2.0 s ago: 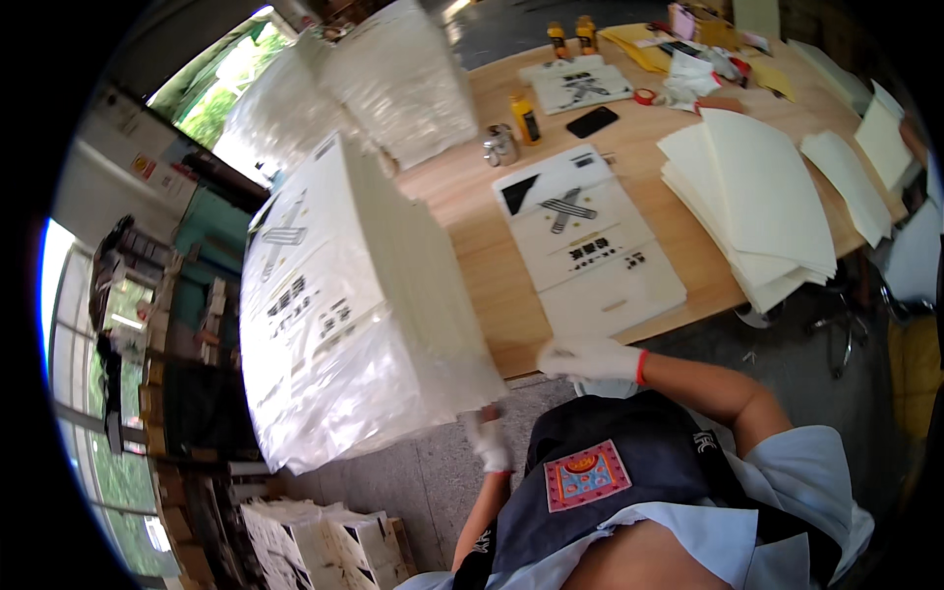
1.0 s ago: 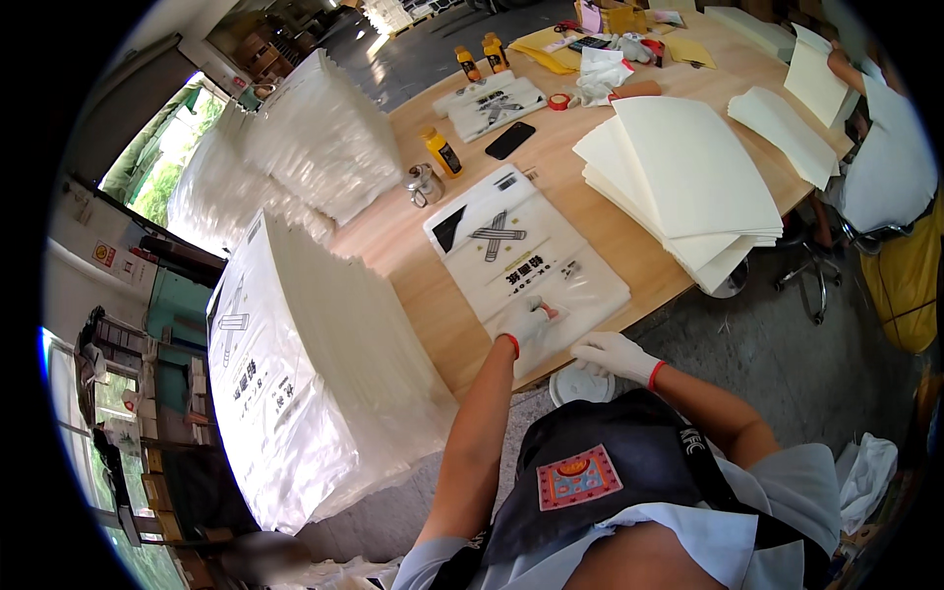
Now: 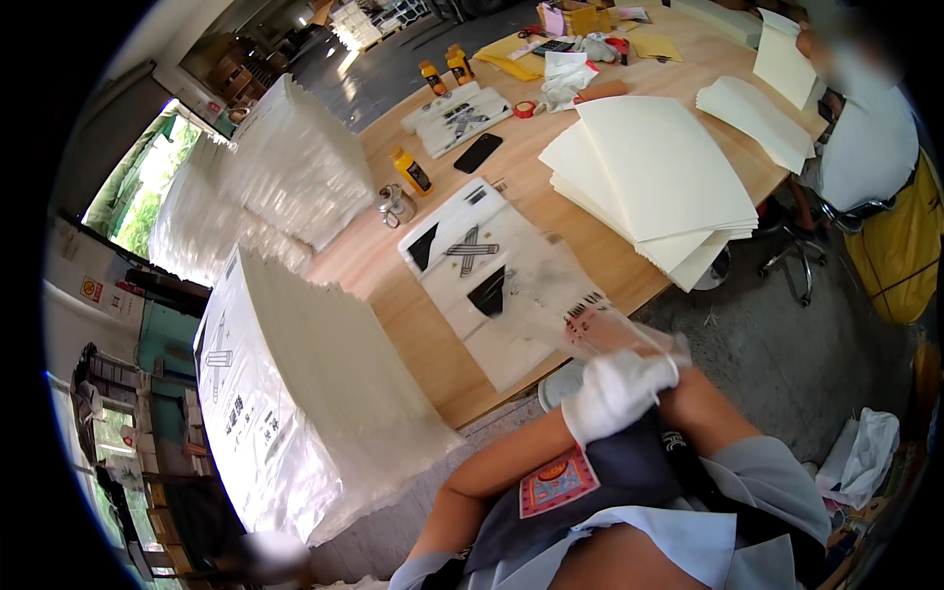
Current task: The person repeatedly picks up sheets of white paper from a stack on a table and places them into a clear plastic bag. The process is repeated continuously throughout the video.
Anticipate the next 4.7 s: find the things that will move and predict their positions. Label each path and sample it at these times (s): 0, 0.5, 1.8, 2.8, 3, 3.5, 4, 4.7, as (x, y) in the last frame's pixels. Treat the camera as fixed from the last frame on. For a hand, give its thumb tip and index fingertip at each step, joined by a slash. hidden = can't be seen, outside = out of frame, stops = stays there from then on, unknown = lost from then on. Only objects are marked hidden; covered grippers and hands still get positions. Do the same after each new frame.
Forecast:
clear printed plastic bag: (561, 302) (496, 279) (494, 309) (507, 293) (504, 325) (524, 352) (526, 332) (344, 370)
white paper sheets: (664, 165) (670, 163) (619, 260) (528, 309) (513, 334) (526, 351) (524, 322) (340, 355)
left hand: (653, 380)/(676, 366) (563, 304)/(567, 299) (558, 310)/(541, 265) (565, 321)/(571, 303) (584, 390)/(590, 368) (522, 468)/(516, 472) (522, 466)/(513, 462) (372, 507)/(364, 504)
right hand: (549, 316)/(552, 312) (653, 239)/(655, 230) (635, 304)/(638, 296) (558, 366)/(558, 343) (599, 340)/(602, 319) (648, 410)/(655, 406) (655, 405)/(668, 406) (489, 356)/(472, 358)

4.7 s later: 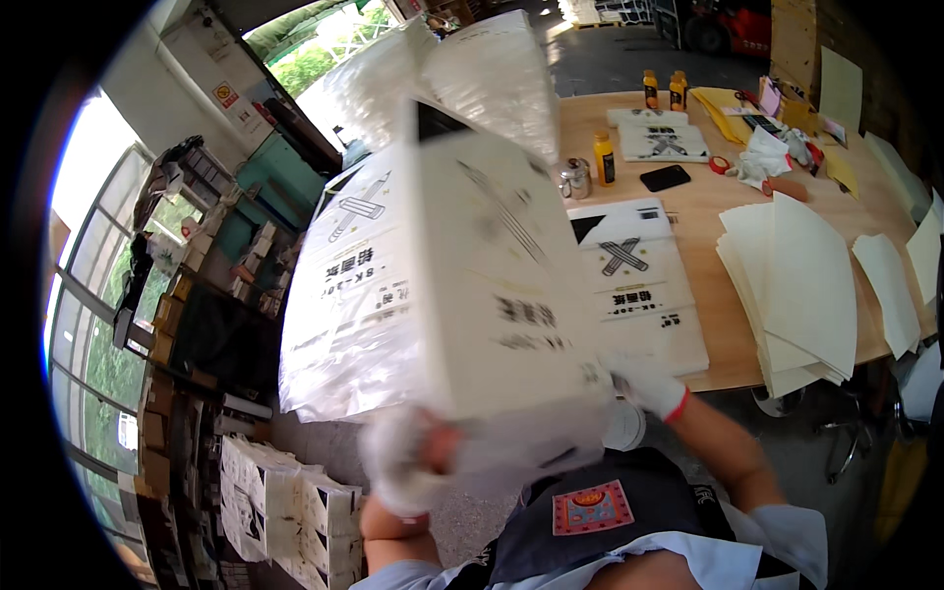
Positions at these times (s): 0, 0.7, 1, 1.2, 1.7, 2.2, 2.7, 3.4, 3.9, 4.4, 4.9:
clear printed plastic bag: (504, 288) (370, 255) stops
white paper sheets: (504, 273) (369, 241) stops
clear printed plastic bag: (637, 283) (637, 283) (641, 294) (637, 292) (656, 291) (633, 291) (677, 320) (676, 306) (675, 302) (658, 288) (637, 323)
white paper sheets: (811, 280) (811, 280) (811, 280) (811, 280) (811, 280) (811, 280) (811, 280) (813, 284) (817, 284) (718, 351) (732, 340)
left hand: (459, 420)/(453, 413) (547, 419)/(549, 414) (639, 358)/(632, 353) (636, 345)/(630, 346) (615, 251)/(621, 249) (645, 307)/(645, 295) (712, 359)/(731, 337) (677, 358)/(687, 351) (722, 349)/(728, 344) (662, 348)/(667, 340) (644, 300)/(648, 283)
right hand: (602, 351)/(580, 345) (572, 423)/(580, 426) (633, 444)/(640, 445) (643, 433)/(643, 438) (665, 345)/(671, 349) (680, 338)/(682, 337) (662, 357)/(659, 354) (760, 334)/(770, 332) (781, 317)/(786, 321) (768, 396)/(763, 384) (734, 392)/(744, 391)

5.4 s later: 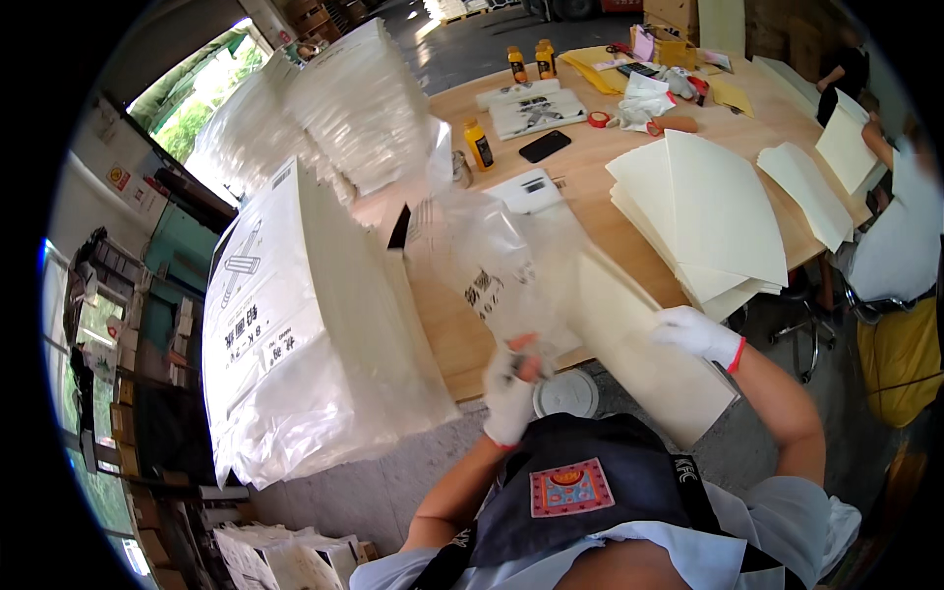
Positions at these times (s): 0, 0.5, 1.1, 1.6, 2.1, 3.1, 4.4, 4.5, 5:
clear printed plastic bag: (479, 273) (493, 257) (554, 258) (548, 324) (558, 344) (331, 302) (256, 306) stops
white paper sheets: (634, 332) (546, 292) (554, 267) (548, 331) (557, 339) (327, 288) (256, 294) stops
clear printed plastic bag: (526, 225) (526, 225) (526, 225) (526, 225) (526, 225) (526, 225) (537, 267) (536, 266) (543, 271)
left hand: (535, 345)/(525, 315) (461, 276)/(456, 234) (650, 338)/(669, 315) (555, 406)/(558, 398) (528, 450)/(520, 449) (269, 486)/(226, 460) (560, 322)/(555, 324) (558, 320)/(554, 323) (526, 256)/(527, 242)
right hand: (653, 335)/(650, 335) (632, 349)/(640, 341) (568, 304)/(569, 290) (635, 356)/(639, 343) (637, 432)/(645, 430) (486, 311)/(467, 317) (594, 397)/(598, 395) (593, 394)/(597, 391) (582, 304)/(586, 302)

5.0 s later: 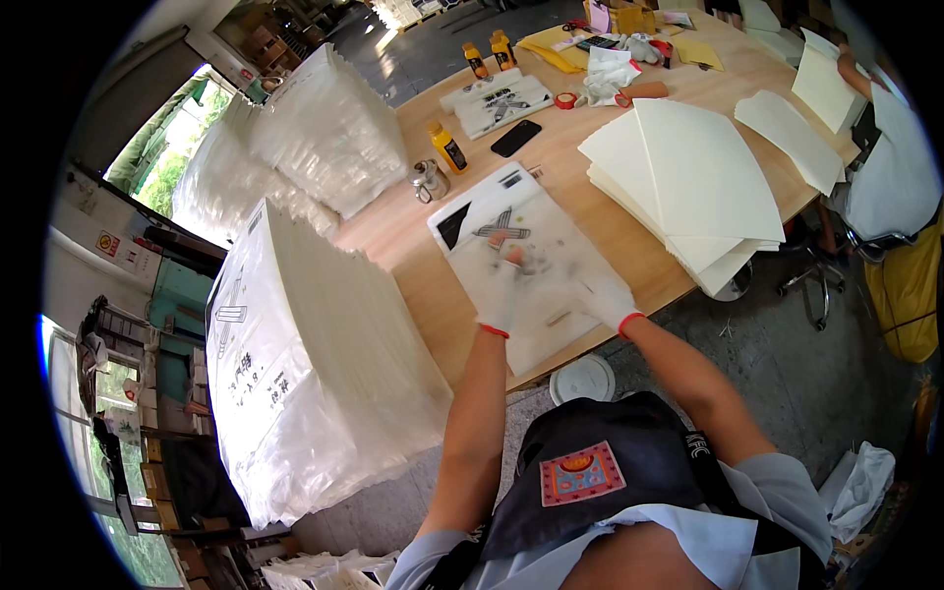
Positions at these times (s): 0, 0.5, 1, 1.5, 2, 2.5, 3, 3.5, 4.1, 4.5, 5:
clear printed plastic bag: (534, 265) (582, 287) (518, 275) (543, 273) (521, 280) (502, 292) (518, 273) (527, 304) (553, 343) (552, 318) (512, 298)
white paper sheets: (705, 170) (705, 170) (708, 171) (684, 175) (650, 270) (574, 266) (562, 300) (536, 317) (555, 340) (550, 307) (510, 288)
left hand: (514, 254)/(513, 240) (639, 360)/(670, 341) (577, 300)/(583, 286) (628, 259)/(639, 258) (604, 315)/(600, 286) (472, 266)/(479, 236) (583, 361)/(601, 335) (585, 369)/(591, 349) (542, 459)/(536, 462) (529, 454)/(521, 448) (523, 376)/(515, 376)
right hand: (580, 291)/(585, 288) (586, 336)/(586, 323) (670, 240)/(680, 212) (666, 258)/(670, 243) (685, 293)/(670, 278) (657, 324)/(661, 306) (588, 303)/(583, 301) (606, 346)/(608, 320) (659, 420)/(663, 414) (665, 398)/(675, 401) (596, 353)/(581, 357)

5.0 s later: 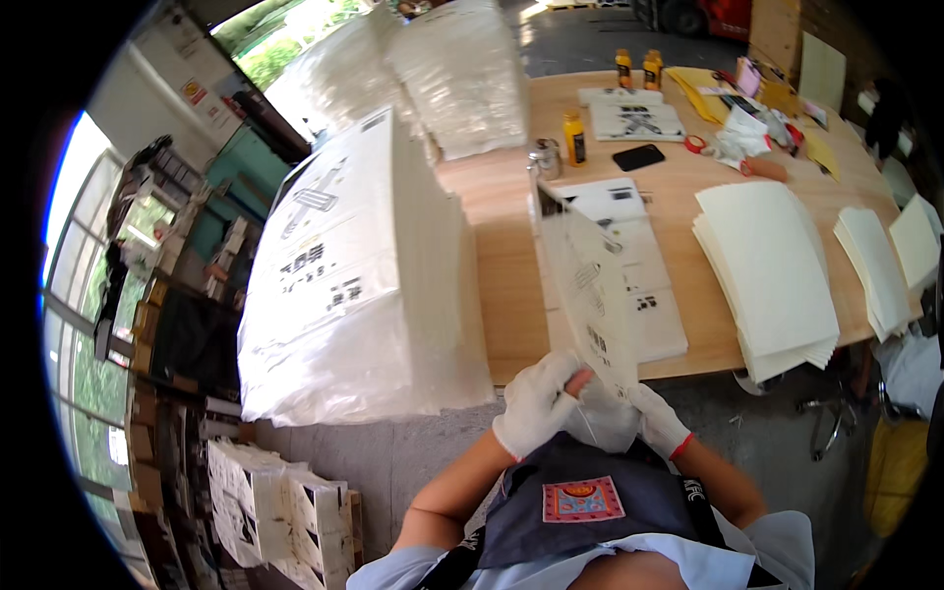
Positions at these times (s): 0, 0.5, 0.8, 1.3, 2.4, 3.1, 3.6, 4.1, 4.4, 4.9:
clear printed plastic bag: (590, 302) (302, 259) (314, 242) stops
white paper sheets: (590, 292) (305, 237) (318, 229) stops
clear printed plastic bag: (637, 273) (637, 273) (637, 273) (615, 275) (639, 281) (710, 341) (670, 292) (632, 284) (650, 323) (618, 303)
white paper sheets: (767, 268) (767, 268) (767, 268) (767, 268) (767, 268) (767, 268) (772, 265) (696, 333) (719, 319) (642, 351)
left hand: (576, 380)/(568, 376) (210, 352)/(214, 341) (411, 414)/(407, 407) (618, 340)/(612, 332) (603, 258)/(607, 240) (695, 412)/(708, 408) (693, 341)/(696, 335) (649, 326)/(652, 327) (685, 388)/(704, 341) (630, 351)/(642, 307)
right hand: (634, 385)/(617, 383) (384, 254)/(417, 288) (505, 370)/(508, 386) (628, 412)/(620, 422) (645, 332)/(650, 342) (654, 366)/(655, 363) (759, 354)/(764, 342) (745, 385)/(747, 374) (714, 366)/(709, 355) (693, 395)/(701, 389)

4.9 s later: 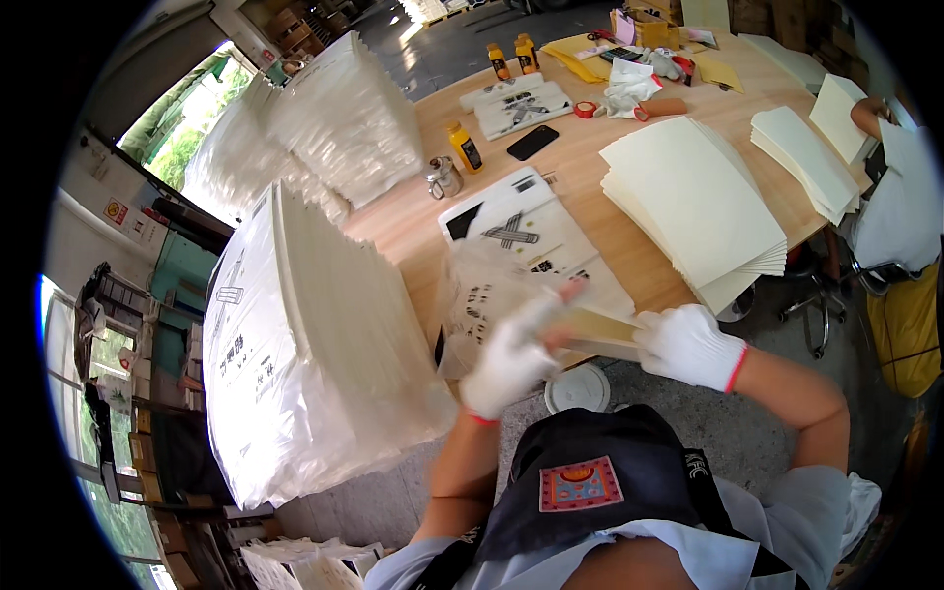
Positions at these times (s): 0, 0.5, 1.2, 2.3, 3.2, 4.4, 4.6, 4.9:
clear printed plastic bag: (494, 302) (554, 262) (554, 328) (554, 329) (260, 326) (246, 335) stops
white paper sheets: (590, 327) (565, 275) (561, 342) (550, 319) (259, 309) (248, 320) stops
clear printed plastic bag: (524, 243) (524, 243) (524, 243) (524, 243) (524, 243) (533, 270) (540, 269) (547, 265)
left hand: (560, 335)/(561, 289) (633, 345)/(659, 325) (521, 412)/(511, 415) (498, 416)/(502, 411) (216, 435)/(211, 430) (569, 324)/(560, 318) (561, 321)/(558, 320) (552, 296)/(553, 297)
right hand: (650, 353)/(658, 344) (582, 325)/(585, 314) (649, 386)/(652, 384) (638, 409)/(639, 415) (300, 295)/(339, 281) (598, 398)/(598, 394) (598, 393)/(597, 388) (568, 306)/(562, 314)

